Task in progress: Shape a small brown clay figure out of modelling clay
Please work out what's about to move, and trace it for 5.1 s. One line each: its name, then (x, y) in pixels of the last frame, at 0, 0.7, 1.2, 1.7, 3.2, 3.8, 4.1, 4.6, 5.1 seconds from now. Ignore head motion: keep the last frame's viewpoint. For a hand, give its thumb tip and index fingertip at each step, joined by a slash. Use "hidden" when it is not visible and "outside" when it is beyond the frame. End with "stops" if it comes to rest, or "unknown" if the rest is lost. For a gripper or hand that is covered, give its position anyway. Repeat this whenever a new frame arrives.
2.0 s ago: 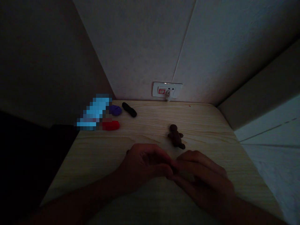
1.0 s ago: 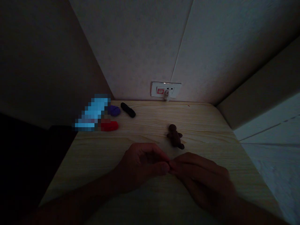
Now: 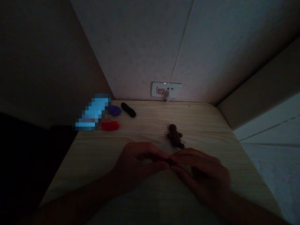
small brown clay piece: (170, 162) (169, 161) (169, 160) (170, 161) (171, 170) (171, 171) (171, 171) (170, 163) (170, 161)
left hand: (170, 167)/(169, 161) (172, 169)/(170, 159) (171, 170)/(169, 157) (169, 166)/(171, 158) (174, 186)/(165, 165) (172, 177)/(163, 165) (175, 179)/(163, 165) (175, 173)/(173, 160) (172, 167)/(171, 158)
right hand: (173, 167)/(171, 163) (173, 163)/(170, 161) (173, 164)/(171, 162) (172, 164)/(173, 160) (171, 172)/(172, 167) (172, 176)/(172, 168) (173, 172)/(172, 167) (170, 165)/(172, 162) (173, 166)/(170, 161)

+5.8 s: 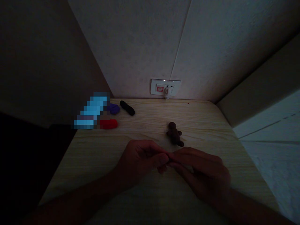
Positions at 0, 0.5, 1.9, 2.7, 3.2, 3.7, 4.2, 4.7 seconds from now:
left hand: (172, 157)/(168, 159) (171, 161)/(168, 153) (170, 163)/(169, 156) (170, 162)/(168, 156) (169, 164)/(168, 155) (170, 163)/(169, 154) (168, 158)/(167, 153) (170, 161)/(169, 154)
right hand: (171, 167)/(167, 159) (171, 161)/(168, 155) (171, 162)/(170, 152) (172, 159)/(171, 158) (170, 160)/(170, 153) (170, 158)/(170, 157) (170, 159)/(171, 150) (171, 161)/(171, 159)

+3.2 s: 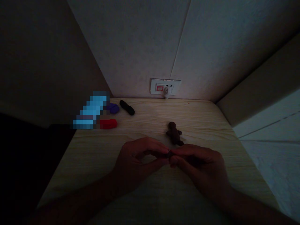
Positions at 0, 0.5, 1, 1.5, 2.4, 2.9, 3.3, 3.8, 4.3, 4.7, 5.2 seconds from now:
small brown clay piece: (169, 154) (168, 155) (168, 153) (170, 157) (169, 156) (170, 159) (171, 163) (169, 165) (169, 168) (169, 172) (168, 171)
left hand: (169, 164)/(168, 154) (170, 162)/(169, 154) (168, 158)/(167, 152) (170, 161)/(169, 154) (169, 160)/(169, 153) (169, 163)/(169, 154) (171, 167)/(164, 160) (172, 169)/(162, 158) (173, 175)/(164, 161) (173, 179)/(166, 164) (171, 183)/(166, 165)
right hand: (170, 159)/(170, 153) (170, 158)/(170, 156) (170, 159)/(171, 150) (171, 161)/(171, 159) (171, 162)/(171, 154) (171, 161)/(170, 156) (171, 168)/(170, 160) (170, 169)/(169, 161) (168, 174)/(168, 169) (167, 180)/(167, 174) (166, 180)/(166, 171)

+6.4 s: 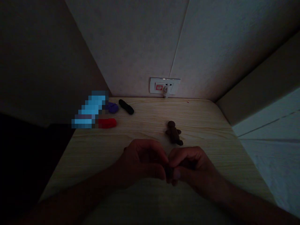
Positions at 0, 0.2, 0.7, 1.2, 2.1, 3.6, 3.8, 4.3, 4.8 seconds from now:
small brown clay piece: (170, 173) (170, 172) (170, 173) (168, 172) (169, 169) (168, 167) (165, 164) (168, 162) (168, 159)
left hand: (168, 178)/(165, 163) (169, 171)/(165, 165) (169, 175)/(164, 166) (170, 175)/(163, 166) (174, 183)/(162, 164) (173, 182)/(168, 167) (173, 176)/(166, 162) (171, 171)/(169, 159) (170, 165)/(169, 156)
right hand: (172, 176)/(175, 167) (173, 176)/(174, 167) (171, 179)/(173, 170) (168, 181)/(170, 170) (172, 172)/(170, 164) (170, 169)/(171, 163) (170, 167)/(167, 161) (171, 161)/(162, 157) (170, 160)/(167, 160)

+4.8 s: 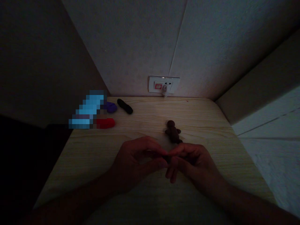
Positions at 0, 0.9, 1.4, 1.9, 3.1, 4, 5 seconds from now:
left hand: (170, 165)/(169, 156) (169, 161)/(169, 156) (168, 164)/(170, 155) (167, 161)/(169, 157) (166, 159)/(168, 157) stops

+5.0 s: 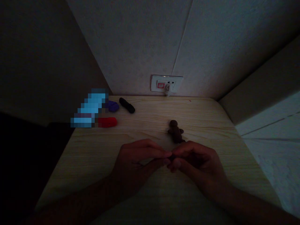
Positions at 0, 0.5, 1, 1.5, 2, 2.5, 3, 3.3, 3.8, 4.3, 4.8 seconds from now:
small brown clay piece: (172, 158) (172, 156) (173, 156) (173, 159) (173, 160) (173, 159) (174, 161) (174, 165) (176, 173) (176, 165) (176, 165)
left hand: (171, 160)/(176, 157) (172, 162)/(170, 154) (167, 155)/(168, 156) (169, 158)/(170, 157) (170, 163)/(174, 158) (174, 165)/(172, 155) (174, 160)/(172, 159) (176, 165)/(172, 162) (179, 177)/(175, 172) (178, 164)/(175, 162) (177, 164)/(175, 161)
right hand: (172, 163)/(174, 156) (173, 162)/(176, 157) (173, 163)/(177, 157) (173, 164)/(176, 158) (174, 166)/(178, 159) (173, 166)/(177, 161) (174, 166)/(176, 160) (172, 168)/(178, 164) (171, 183)/(179, 168) (173, 167)/(181, 162) (173, 172)/(182, 163)

